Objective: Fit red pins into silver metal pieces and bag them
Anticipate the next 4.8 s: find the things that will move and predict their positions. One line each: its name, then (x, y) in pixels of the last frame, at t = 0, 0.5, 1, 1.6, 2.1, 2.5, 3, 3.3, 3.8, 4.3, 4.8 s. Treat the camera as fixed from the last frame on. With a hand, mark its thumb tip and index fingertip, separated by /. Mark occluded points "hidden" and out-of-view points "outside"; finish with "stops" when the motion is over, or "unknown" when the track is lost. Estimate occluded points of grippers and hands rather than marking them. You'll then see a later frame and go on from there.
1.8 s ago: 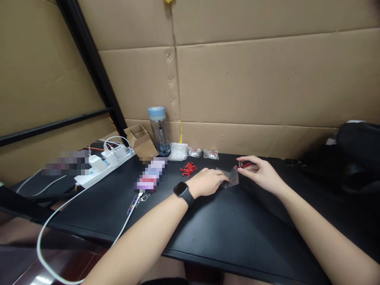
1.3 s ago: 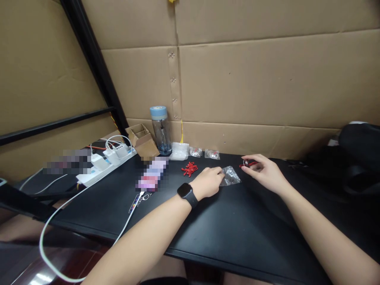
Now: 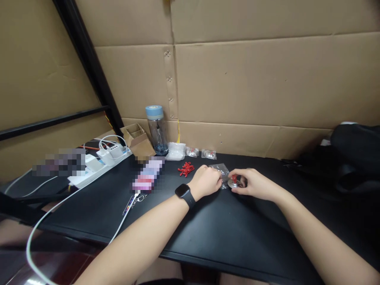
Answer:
pair of silver discs with red pins: (234, 181) (237, 184) (231, 181) (230, 180) (225, 175) (225, 172) (224, 174) (223, 173) (220, 169) stops
left hand: (222, 179)/(218, 181) (224, 184)/(219, 182) (222, 180)/(216, 181) (222, 183)/(224, 179) (222, 182)/(225, 173) (220, 181)/(227, 172) (220, 182)/(226, 173) (221, 173)/(217, 163) (187, 161)/(178, 156) (187, 164)/(177, 159) (189, 165)/(179, 159)
right hand: (234, 189)/(229, 180) (236, 193)/(230, 181) (227, 189)/(227, 181) (229, 185)/(225, 177) (227, 177)/(227, 168) (227, 173)/(228, 169) (227, 170)/(231, 167) (225, 172)/(229, 167) (226, 174)/(232, 167) (228, 175)/(232, 167) (229, 172)/(232, 167)

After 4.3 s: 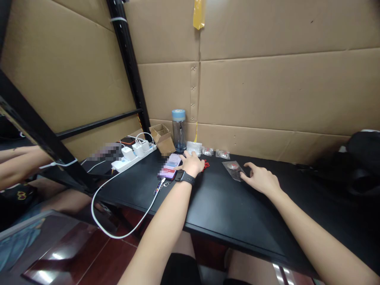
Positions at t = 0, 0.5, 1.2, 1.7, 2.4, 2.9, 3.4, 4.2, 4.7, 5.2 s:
small clear plastic bag: (233, 169) (234, 170) (240, 172) (243, 167) (239, 173) (239, 174) (241, 160) (243, 157) stops
pair of silver discs with red pins: (233, 167) (234, 168) (239, 169) (243, 170) (239, 173) (240, 176) (241, 161) (244, 157) stops
silver metal disc: hidden hidden hidden hidden hidden hidden hidden (267, 174) (263, 170) (243, 173)
red pin: hidden hidden hidden hidden hidden hidden hidden hidden (220, 164) (231, 173)
left hand: (204, 160)/(195, 156) (206, 161)/(197, 156) (231, 177)/(233, 174) (231, 168)/(232, 169) (230, 177)/(235, 171) (234, 172)/(228, 177) (216, 162)/(218, 161) (207, 166)/(207, 167) (218, 163)/(218, 165) (229, 173)/(230, 173)
right hand: (241, 173)/(245, 167) (242, 170)/(245, 166) (245, 174)/(243, 175) (248, 169)/(248, 170) (244, 177)/(237, 172) (243, 174)/(240, 170) (243, 164)/(236, 162) (268, 182)/(262, 171) (265, 176)/(259, 166) (245, 181)/(239, 167)

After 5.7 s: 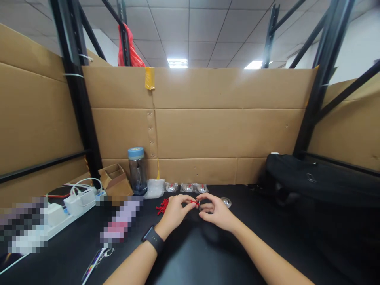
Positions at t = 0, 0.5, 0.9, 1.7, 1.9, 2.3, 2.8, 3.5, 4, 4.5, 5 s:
silver metal disc: (199, 205) (200, 202) (200, 201) (199, 203) (199, 203) (200, 205) (202, 207) (204, 210) (203, 213) (206, 214) (205, 218)
red pin: (195, 203) (196, 203) (197, 202) (196, 204) (196, 204) (197, 204) (201, 206) (207, 208) (206, 210) stops
left hand: (196, 203)/(198, 205) (197, 203)/(199, 204) (198, 205)/(198, 203) (198, 203)/(198, 204) (199, 204)/(199, 205) (199, 205)/(200, 206) (200, 205)/(201, 205) (202, 213)/(203, 201) (207, 218)/(207, 211) (198, 218)/(201, 207) (163, 200)/(172, 195)
right hand: (201, 215)/(198, 201) (200, 212)/(199, 197) (201, 212)/(199, 197) (200, 214)/(199, 196) (200, 213)/(202, 201) (201, 208)/(200, 207) (204, 212)/(203, 215) (211, 207)/(211, 209) (210, 207)/(209, 209) (208, 209)/(208, 211) (226, 206)/(220, 196)

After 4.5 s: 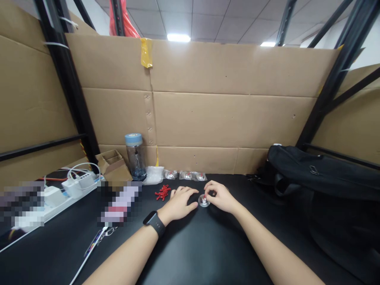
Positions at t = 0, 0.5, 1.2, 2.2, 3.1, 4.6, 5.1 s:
silver metal disc: hidden (223, 189) (222, 188) (199, 189) (199, 190) (198, 199) (195, 201)
red pin: hidden hidden hidden (194, 189) (196, 190) (200, 197) (199, 200)
left hand: (196, 204)/(199, 194) (162, 187)/(171, 182) (167, 185)/(167, 187) (195, 191)/(196, 191) (195, 190)/(196, 191) (201, 201)/(202, 197) (199, 200)/(198, 200)
right hand: (206, 196)/(206, 198) (224, 193)/(218, 184) (221, 188)/(218, 182) (199, 199)/(198, 184) (199, 197)/(203, 191) (202, 197)/(202, 198) (202, 196)/(202, 197)

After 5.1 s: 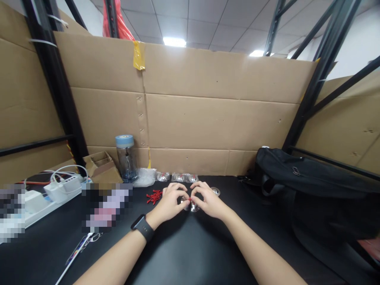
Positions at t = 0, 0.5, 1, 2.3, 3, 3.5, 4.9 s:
silver metal disc: (194, 207) (193, 206) (194, 206) (187, 193) (190, 189) (192, 187) (202, 181)
red pin: hidden hidden hidden hidden (195, 189) (197, 187) (206, 181)
silver metal disc: (185, 203) (181, 204) (183, 201) (186, 193) (189, 189) (191, 187) (200, 181)
red pin: (190, 201) hidden hidden hidden (186, 189) (187, 188) (197, 181)
left hand: (189, 201)/(189, 201) (182, 199)/(184, 202) (182, 196)/(182, 200) (184, 189)/(184, 191) (146, 184)/(152, 180) (135, 182)/(138, 181) (187, 199)/(191, 200)
right hand: (193, 197)/(192, 199) (196, 201)/(192, 204) (196, 201)/(195, 205) (190, 190)/(189, 183) (190, 193)/(190, 182) (191, 192)/(193, 180) (200, 187)/(201, 177)

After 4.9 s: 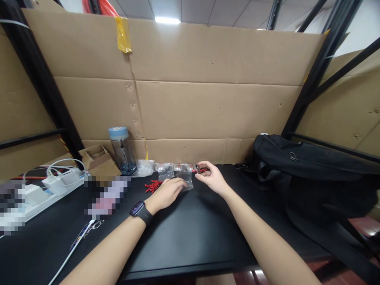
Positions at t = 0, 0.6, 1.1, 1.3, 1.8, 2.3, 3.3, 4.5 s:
silver metal disc: (198, 169) (203, 183) (201, 185) (201, 185) (197, 185) (195, 186) hidden (186, 181)
red pin: (202, 170) (207, 181) (204, 183) (205, 183) (201, 184) hidden hidden hidden
silver metal disc: (197, 169) (202, 185) (199, 186) (199, 186) (196, 187) (193, 187) hidden (185, 182)
left hand: (184, 188)/(188, 188) (186, 194)/(192, 191) (187, 195)/(194, 190) (187, 195)/(194, 191) (187, 196)/(192, 193) (185, 199)/(195, 195) (180, 202)/(192, 201) (180, 182)/(177, 187)
right hand: (197, 175)/(198, 166) (205, 191)/(200, 184) (201, 192)/(198, 186) (201, 192)/(198, 186) (195, 193)/(196, 187) (196, 191)/(194, 187) (187, 185)/(188, 180) (193, 182)/(193, 175)

